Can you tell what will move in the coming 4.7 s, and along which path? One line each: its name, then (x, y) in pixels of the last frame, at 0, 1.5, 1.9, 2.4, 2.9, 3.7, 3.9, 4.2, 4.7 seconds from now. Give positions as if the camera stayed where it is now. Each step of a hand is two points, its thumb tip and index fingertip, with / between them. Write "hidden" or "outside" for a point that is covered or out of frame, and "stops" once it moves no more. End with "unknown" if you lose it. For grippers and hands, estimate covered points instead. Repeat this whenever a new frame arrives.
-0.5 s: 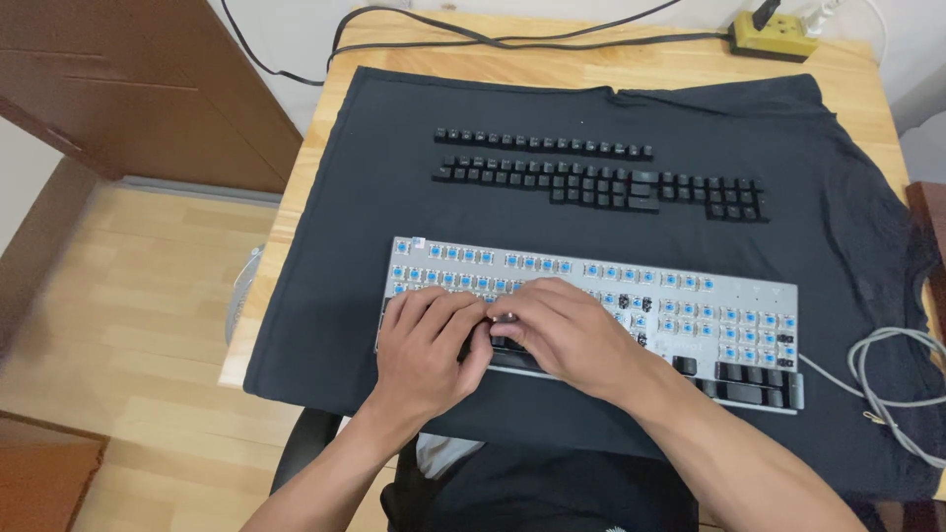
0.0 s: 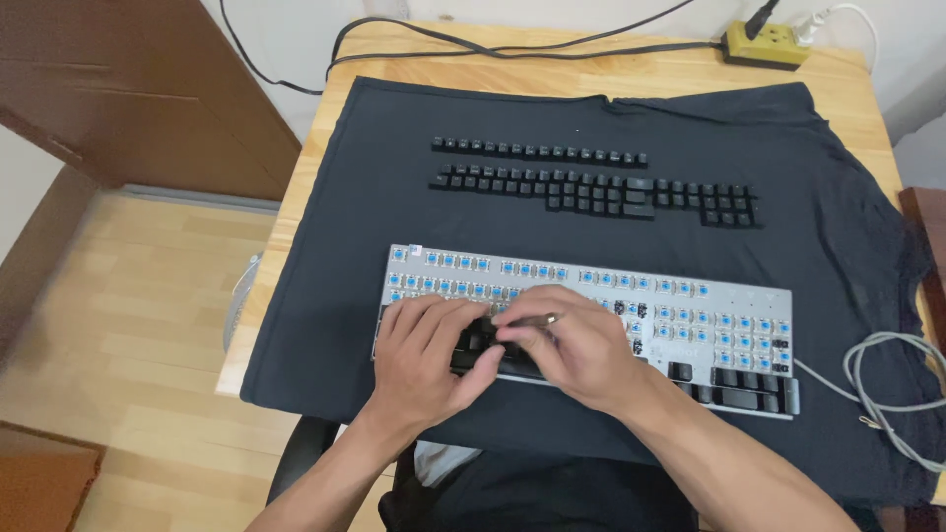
metal wire keycap puller: (532, 319) (532, 330) (558, 342) (530, 360) (560, 299) (539, 213) (539, 214) (539, 210) (549, 289)
black keycap: (489, 324) (484, 332) (491, 325) (484, 324) (517, 276) hidden hidden hidden (535, 204)
left hand: (500, 340)/(487, 308) (487, 332)/(487, 316) (480, 329)/(483, 315) (476, 328)/(476, 314) (496, 341)/(497, 317) (492, 340)/(497, 325) (491, 341)/(498, 325) (478, 338)/(487, 331) (459, 335)/(471, 320)
right hand: (501, 324)/(495, 319) (497, 323)/(491, 316) (545, 320)/(529, 335) (492, 322)/(478, 315) (525, 289)/(520, 275) (540, 210)/(541, 208) (539, 211)/(542, 206) (540, 217)/(531, 194) (506, 300)/(523, 302)

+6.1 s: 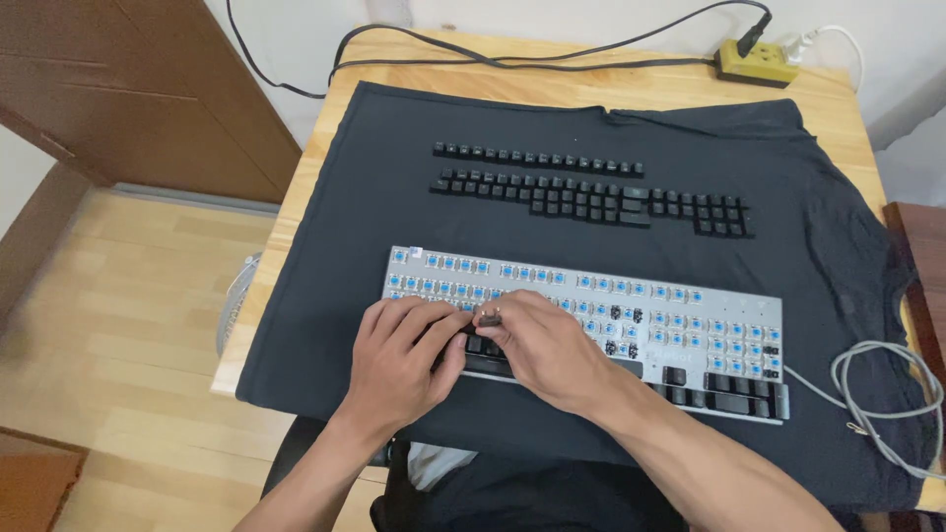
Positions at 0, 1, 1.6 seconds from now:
metal wire keycap puller: (488, 316) (507, 313) (525, 323)
left hand: (465, 331)/(468, 317) (488, 331)/(470, 333) (473, 328)/(479, 306)

